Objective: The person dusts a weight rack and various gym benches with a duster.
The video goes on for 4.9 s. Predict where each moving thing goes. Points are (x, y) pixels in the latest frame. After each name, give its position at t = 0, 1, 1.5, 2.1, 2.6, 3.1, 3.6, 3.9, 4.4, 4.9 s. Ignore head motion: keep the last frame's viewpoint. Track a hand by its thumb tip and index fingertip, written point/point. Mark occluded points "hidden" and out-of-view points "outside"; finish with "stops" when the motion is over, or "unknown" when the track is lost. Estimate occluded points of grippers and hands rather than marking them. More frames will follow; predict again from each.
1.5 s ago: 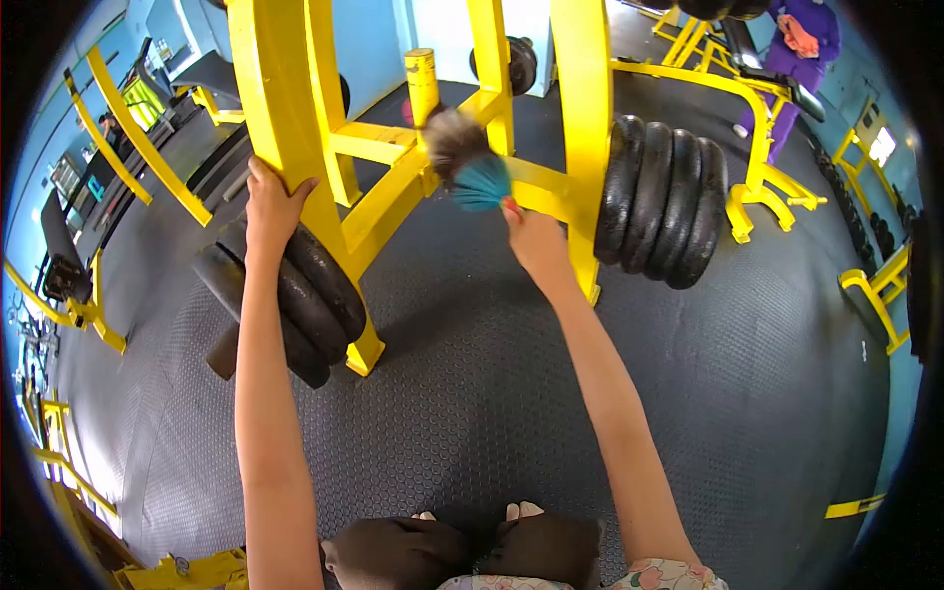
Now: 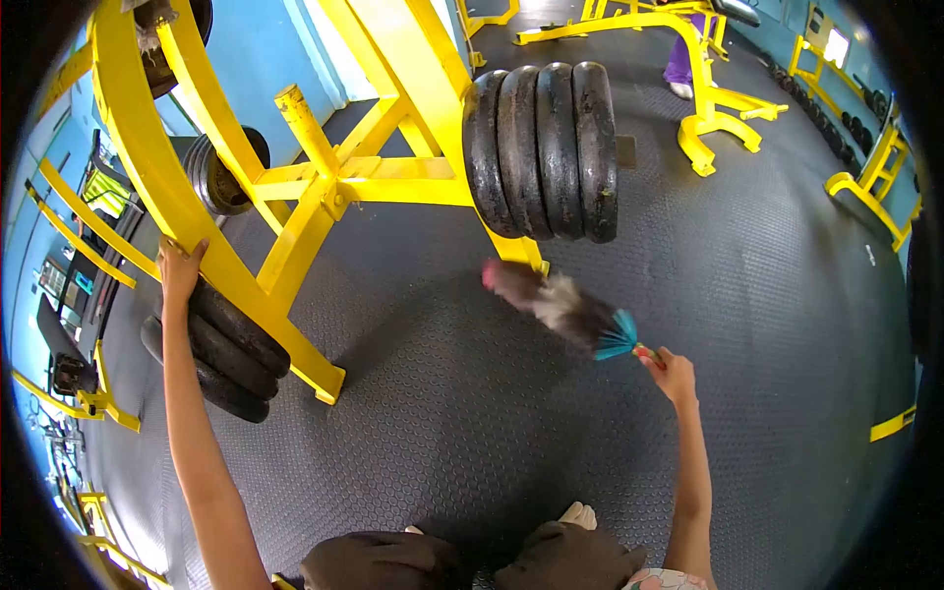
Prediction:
feather duster with teal collar: (580, 317) (569, 330) (671, 308) (639, 241) (706, 107) (660, 14) (641, 15) outside outside outside
left hand: (207, 239)/(173, 228) (624, 118)/(606, 76) (605, 104)/(595, 72) (602, 79)/(580, 63) (624, 88)/(598, 50) (620, 78)/(577, 38) (621, 48)/(573, 16) unknown
right hand: (641, 361)/(658, 363) (585, 406)/(582, 423) (661, 408)/(647, 422) (664, 334)/(664, 350) (770, 167)/(779, 178) (725, 34)/(740, 51) (702, 13)/(720, 35) outside/(711, 6) outside outside

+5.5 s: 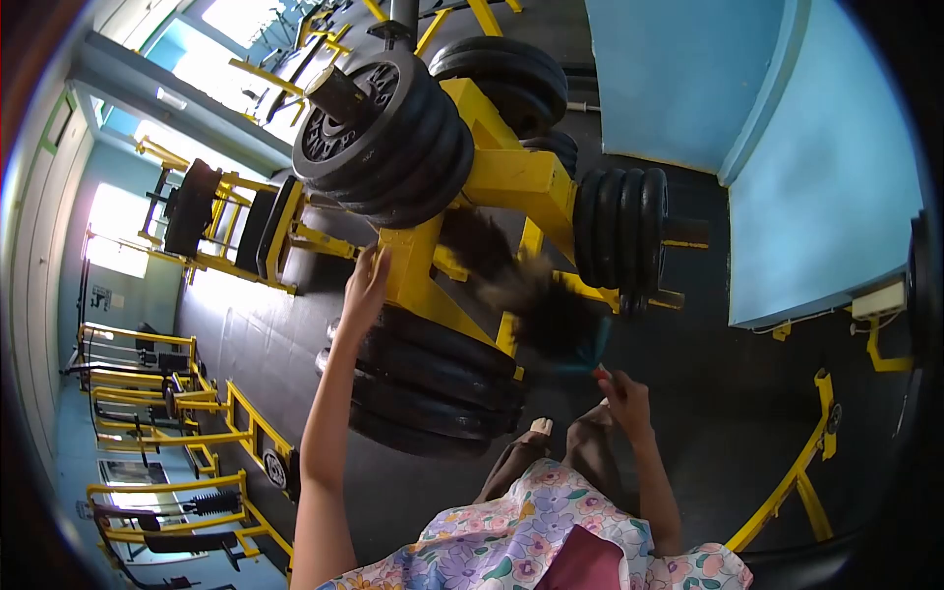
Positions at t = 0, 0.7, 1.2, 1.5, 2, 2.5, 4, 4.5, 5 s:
feather duster with teal collar: (538, 302) (568, 273) (555, 279) (554, 299) (554, 286) (505, 305) (536, 291) (543, 298) (538, 286)
left hand: (386, 253)/(377, 244) (398, 219)/(383, 235) (396, 223)/(382, 234) (396, 220)/(378, 230) (399, 220)/(382, 227) (398, 219)/(384, 218) (386, 222)/(377, 229) (394, 219)/(376, 224) (395, 218)/(368, 218)
right hand: (600, 384)/(609, 380) (666, 329)/(676, 313) (664, 330)/(674, 312) (660, 343)/(670, 327) (645, 336)/(655, 324) (582, 318)/(590, 320) (562, 322)/(575, 326) (576, 326)/(589, 327) (574, 351)/(582, 367)

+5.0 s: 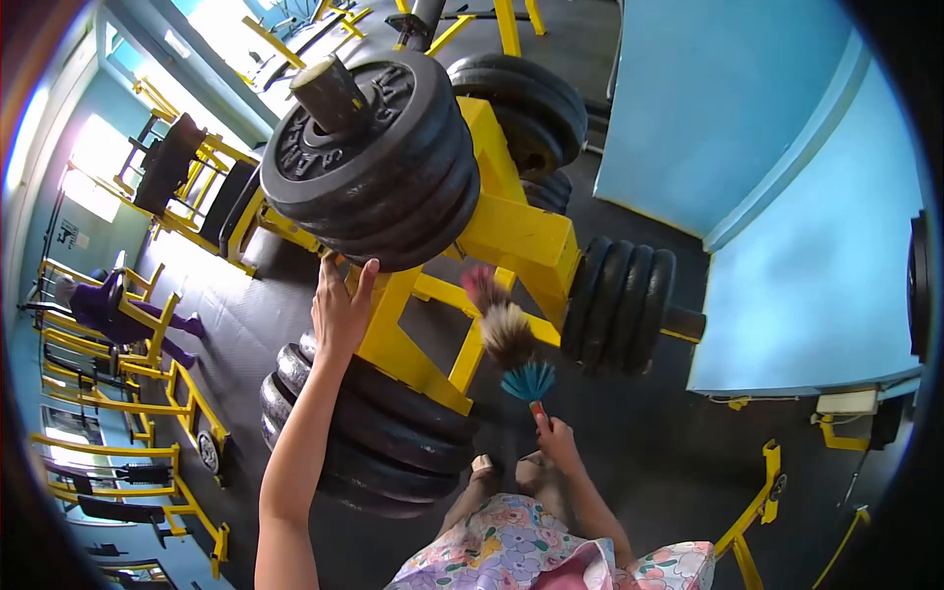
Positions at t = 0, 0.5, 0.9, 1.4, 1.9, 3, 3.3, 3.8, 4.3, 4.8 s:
feather duster with teal collar: (510, 342) (519, 332) (527, 348) (567, 462) (633, 393) (559, 42) (318, 28) (343, 170) (570, 334) (622, 331)
left hand: (371, 262)/(339, 250) (367, 270)/(316, 246) (366, 269)/(335, 263) (366, 274)/(345, 274) (366, 272)/(345, 273) (347, 281)/(327, 285) (349, 279)/(329, 286) (350, 279)/(330, 284) (345, 281)/(295, 248) (353, 278)/(303, 245)
right hand: (537, 418)/(541, 433) (530, 444)/(515, 459) (533, 467)/(522, 482) outside/(639, 587) (638, 550)/(627, 559) (859, 392)/(863, 414) outside/(689, 45) (812, 313)/(855, 302) (708, 443)/(726, 445) (682, 454)/(685, 463)

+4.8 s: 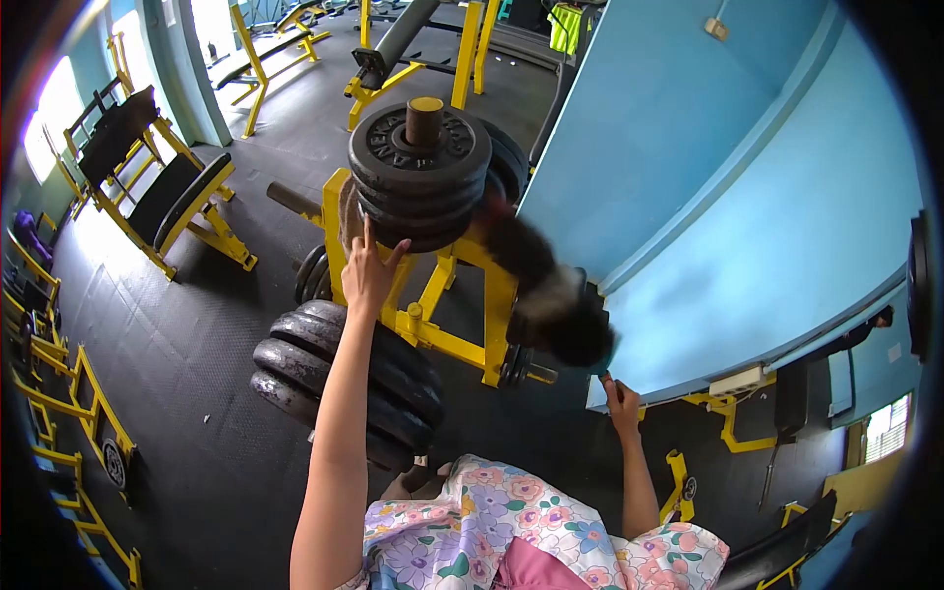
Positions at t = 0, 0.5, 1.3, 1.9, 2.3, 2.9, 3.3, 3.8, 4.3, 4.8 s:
feather duster with teal collar: (558, 307) (551, 371) (625, 351) (661, 331) (652, 309) (629, 309) (616, 328) (591, 323) (558, 323) (523, 315)
left hand: (408, 245)/(364, 218) (536, 273)/(539, 244) (499, 310)/(492, 300) (559, 325)/(548, 311) (571, 310)/(540, 311) (596, 285)/(564, 277) (590, 285)/(563, 278) (588, 286)/(562, 279) (577, 287)/(543, 285) (581, 285)/(541, 284)
right hand: (609, 382)/(611, 395) (588, 453)/(584, 461) (675, 411)/(681, 415) (702, 360)/(705, 361) (700, 335)/(703, 338) (666, 321)/(668, 328) (654, 341)/(653, 349) (627, 349)/(624, 358) (600, 333)/(600, 342) (543, 307)/(551, 309)

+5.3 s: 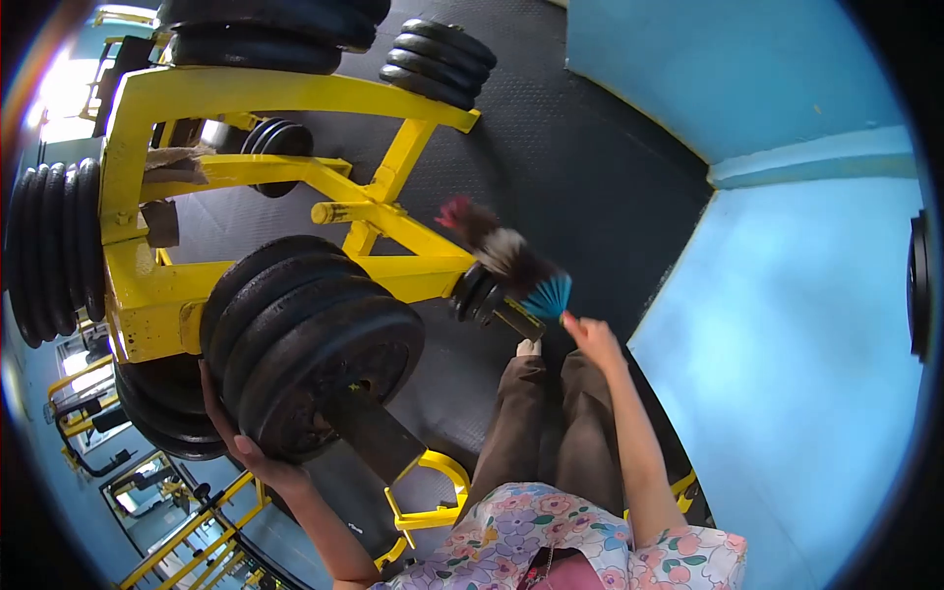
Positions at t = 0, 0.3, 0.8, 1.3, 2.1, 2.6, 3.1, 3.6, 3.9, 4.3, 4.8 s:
feather duster with teal collar: (515, 265) (542, 354) (529, 422) (551, 397) (511, 243) (497, 250) (493, 238) (535, 281) (546, 283) (548, 288) (563, 316)
left hand: (225, 442)/(209, 368) (236, 443)/(204, 375) (240, 440)/(200, 387) (360, 404)/(354, 384) (440, 272)/(422, 268) (426, 280)/(405, 277) (431, 274)/(407, 267) (454, 305)/(440, 292) (450, 360)/(437, 345) (471, 360)/(460, 343) (490, 321)/(481, 304)
right hand: (567, 320)/(580, 337) (581, 428)/(586, 435) (568, 476)/(577, 481) (565, 473)/(562, 474) (562, 273)/(569, 283) (540, 268)/(551, 275) (536, 266)/(545, 267) (572, 305)/(576, 309) (579, 314)/(583, 320) (581, 320)/(585, 328) (603, 348)/(611, 353)

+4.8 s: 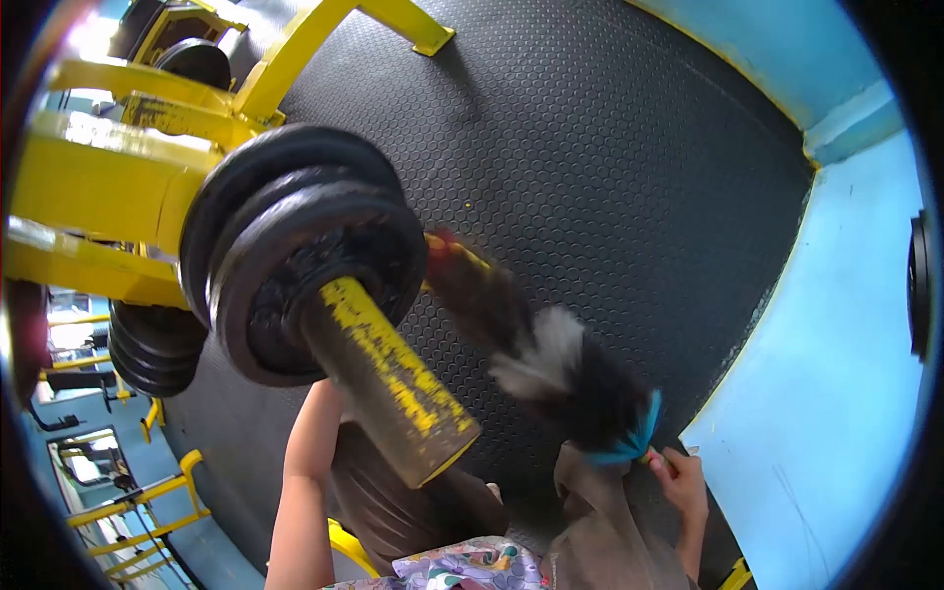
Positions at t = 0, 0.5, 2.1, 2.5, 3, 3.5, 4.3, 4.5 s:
feather duster with teal collar: (563, 375) (513, 400) hidden (301, 302) (419, 358) (476, 360) (348, 365) (281, 443)
left hand: (372, 364)/(358, 318) (385, 274)/(370, 229) (414, 264)/(403, 250) (395, 269)/(395, 251) (362, 286)/(384, 278) (379, 266)/(381, 253) (338, 346)/(346, 321) (272, 430)/(288, 419)
right hand: (649, 461)/(661, 468) (605, 458)/(622, 462) unknown

